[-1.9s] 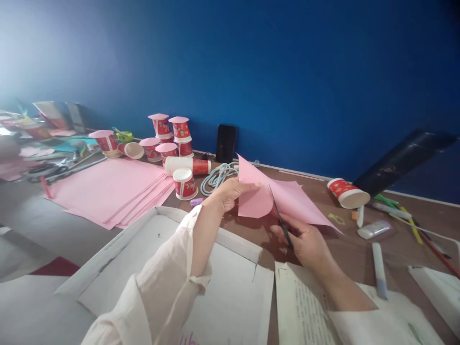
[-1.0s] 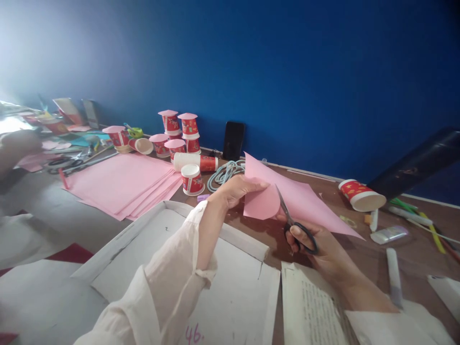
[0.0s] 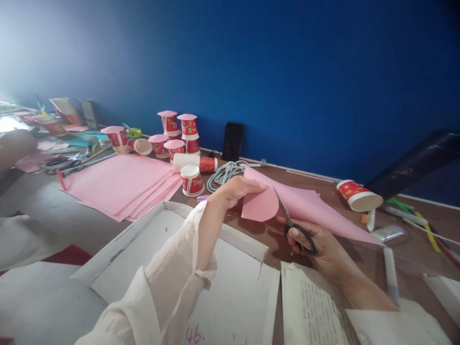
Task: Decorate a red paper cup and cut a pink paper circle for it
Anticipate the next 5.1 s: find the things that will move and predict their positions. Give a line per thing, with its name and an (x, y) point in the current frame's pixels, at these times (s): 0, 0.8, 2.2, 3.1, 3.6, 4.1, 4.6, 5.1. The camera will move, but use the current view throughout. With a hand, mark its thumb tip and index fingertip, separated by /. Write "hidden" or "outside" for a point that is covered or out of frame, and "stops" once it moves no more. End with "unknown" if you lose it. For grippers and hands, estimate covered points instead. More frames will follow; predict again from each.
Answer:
pink paper sheet: (305, 206) (303, 208) (303, 208) (292, 197) (292, 195) (293, 194) (294, 193) (296, 190)
pink paper circle cut-out: (261, 202) (257, 204) (258, 205) (256, 206) (257, 209) (257, 209) (257, 212) (257, 213)
left hand: (273, 188)/(263, 190) (270, 192)/(261, 190) (270, 193)/(265, 189) (269, 193)/(267, 189) (274, 197)/(271, 193) stops
right hand: (288, 229)/(277, 219) (281, 229)/(272, 221) (285, 231)/(275, 222) (290, 234)/(279, 227) (291, 239)/(280, 231) (291, 238)/(279, 230) (291, 239)/(279, 231) (292, 236)/(282, 235)

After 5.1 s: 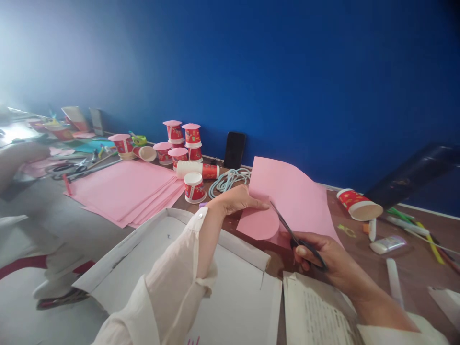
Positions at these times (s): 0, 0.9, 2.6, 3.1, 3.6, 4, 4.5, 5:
black-handled scissors: (294, 237) (295, 241) (310, 220) stops
pink paper sheet: (296, 198) (290, 202) (315, 189) stops
pink paper circle cut-out: (259, 220) (257, 223) (286, 195) stops
left hand: (273, 208)/(271, 201) (270, 211)/(268, 203) (300, 202)/(290, 212) (303, 203)/(291, 215) (305, 203)/(292, 213) (305, 203)/(291, 214) (303, 203)/(292, 212) (303, 202)/(294, 209)
right hand: (293, 245)/(283, 243) (291, 249)/(281, 243) (302, 223)/(295, 215) stops

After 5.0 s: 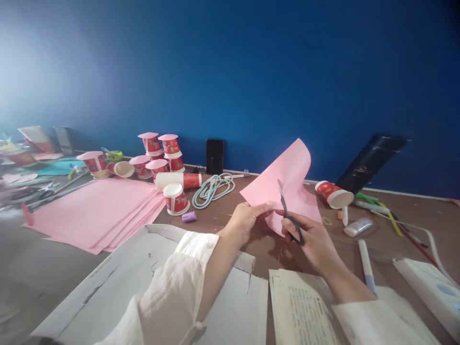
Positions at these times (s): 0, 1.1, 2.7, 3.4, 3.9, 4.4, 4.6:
pink paper sheet: (286, 187) (286, 189) (289, 195) (287, 199) stops
pink paper circle cut-out: (262, 194) (262, 194) (255, 195) stops
left hand: (277, 201)/(271, 207) (274, 201)/(274, 205) (264, 194)/(260, 197) stops

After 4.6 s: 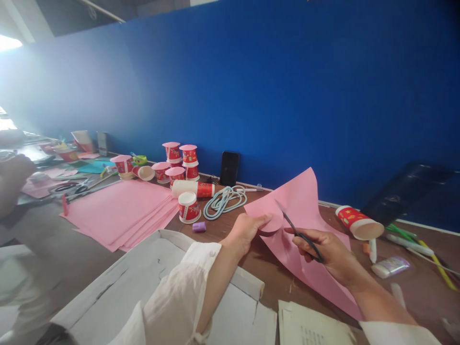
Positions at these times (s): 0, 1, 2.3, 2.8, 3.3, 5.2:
pink paper sheet: (305, 223) (300, 242) hidden (307, 250) (308, 252) (311, 261)

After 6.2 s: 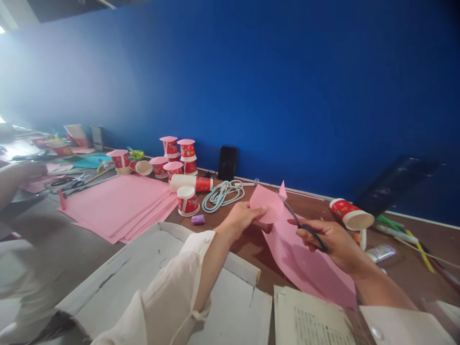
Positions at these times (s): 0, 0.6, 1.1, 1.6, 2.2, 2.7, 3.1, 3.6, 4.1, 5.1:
black-handled scissors: (300, 224) (299, 225) (299, 226) (298, 226) (296, 227) (299, 221) (309, 210) (290, 220) (284, 222) (283, 225)
pink paper circle cut-out: (267, 205) (268, 209) (267, 208) (266, 207) (263, 205) (259, 198) (259, 198) (256, 198) (260, 200) (254, 197)
left hand: (272, 206)/(270, 213) (275, 208)/(271, 213) (274, 209)/(269, 213) (272, 209)/(268, 211) (269, 208)/(265, 210) (265, 209)/(257, 210) (261, 208)/(254, 208) (260, 205)/(254, 204) (259, 204)/(254, 204) (261, 202)/(256, 200)

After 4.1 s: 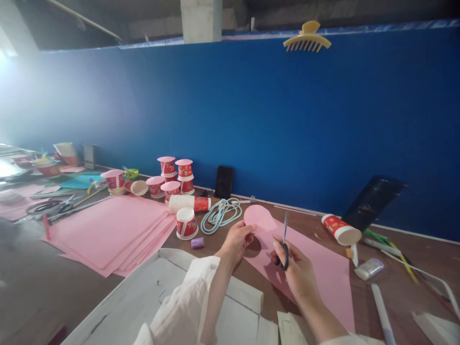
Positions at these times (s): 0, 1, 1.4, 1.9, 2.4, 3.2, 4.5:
left hand: (258, 224)/(254, 223) (260, 221)/(255, 219) (260, 219)/(256, 220) (262, 220)/(257, 221) (263, 222)/(262, 225) (265, 222)/(265, 222) (265, 224)/(266, 225)
right hand: (275, 239)/(273, 236) (273, 242)/(271, 238) (272, 241)/(270, 238) (269, 240)/(266, 235) (268, 241)/(263, 239) (268, 243)/(264, 246) (268, 243)/(264, 246)

